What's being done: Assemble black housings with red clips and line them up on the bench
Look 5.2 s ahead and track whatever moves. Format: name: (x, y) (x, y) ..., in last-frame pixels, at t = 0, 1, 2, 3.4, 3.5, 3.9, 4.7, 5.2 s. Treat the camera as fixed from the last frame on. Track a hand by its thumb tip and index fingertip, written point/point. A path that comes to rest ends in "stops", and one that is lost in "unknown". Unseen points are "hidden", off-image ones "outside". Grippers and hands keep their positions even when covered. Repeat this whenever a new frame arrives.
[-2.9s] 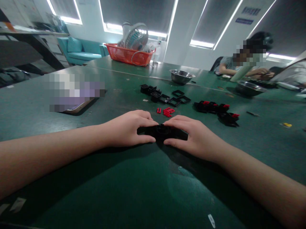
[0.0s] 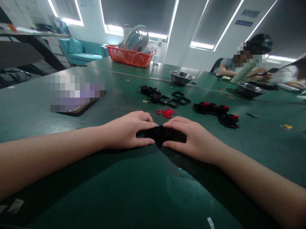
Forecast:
right hand: (164, 144)/(160, 132) (164, 144)/(161, 131) (163, 143)/(160, 132) (163, 143)/(160, 131) (163, 143)/(160, 131) (164, 143)/(160, 132) (168, 140)/(163, 125) (168, 142)/(161, 128)

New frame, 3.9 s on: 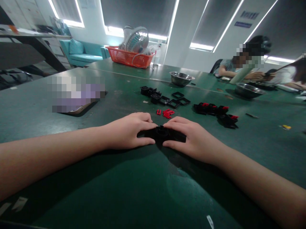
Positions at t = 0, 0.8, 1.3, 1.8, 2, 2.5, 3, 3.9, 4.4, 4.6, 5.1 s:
black plastic housing: (161, 134) (162, 131) (161, 133) (160, 136) (161, 138) (161, 138) (162, 134) (162, 132) (164, 125) (167, 125) (164, 126)
left hand: (152, 140)/(157, 133) (151, 133)/(160, 125) (150, 132)/(156, 132) (149, 132)/(156, 131) (149, 132)/(155, 133) (151, 133)/(156, 133) (150, 130)/(154, 130) (148, 130)/(154, 128) (155, 130)/(159, 120) (157, 136)/(162, 117) (156, 130)/(158, 120)
right hand: (164, 143)/(160, 132) (168, 140)/(163, 125) (169, 142)/(161, 129) (173, 137)/(165, 134) (173, 137)/(165, 135) (173, 136)/(166, 136) (177, 138)/(169, 136) (175, 135)/(165, 126) (171, 133)/(163, 117) (169, 135)/(163, 119) (168, 137)/(166, 106)

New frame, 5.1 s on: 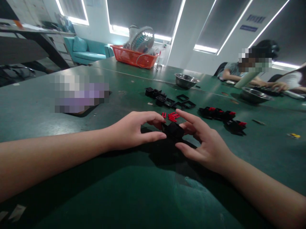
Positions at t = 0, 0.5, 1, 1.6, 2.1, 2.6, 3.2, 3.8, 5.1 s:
black plastic housing: (173, 132) (174, 133) (171, 134) (170, 136) (169, 137) (168, 136) (168, 136) (166, 138) (165, 139)
left hand: (164, 136)/(166, 125) (161, 137)/(172, 125) (164, 140)/(172, 124) (163, 148)/(170, 130) (162, 147)/(170, 131) (162, 147)/(168, 131) (162, 147)/(169, 130) (159, 146)/(165, 133) (158, 147)/(164, 133)
right hand: (176, 143)/(176, 111) (176, 148)/(177, 114) (175, 150)/(171, 122) (173, 154)/(168, 126) (172, 154)/(167, 126) (172, 154)/(166, 126) (172, 156)/(165, 127) (177, 133)/(175, 116) (178, 131)/(170, 120)

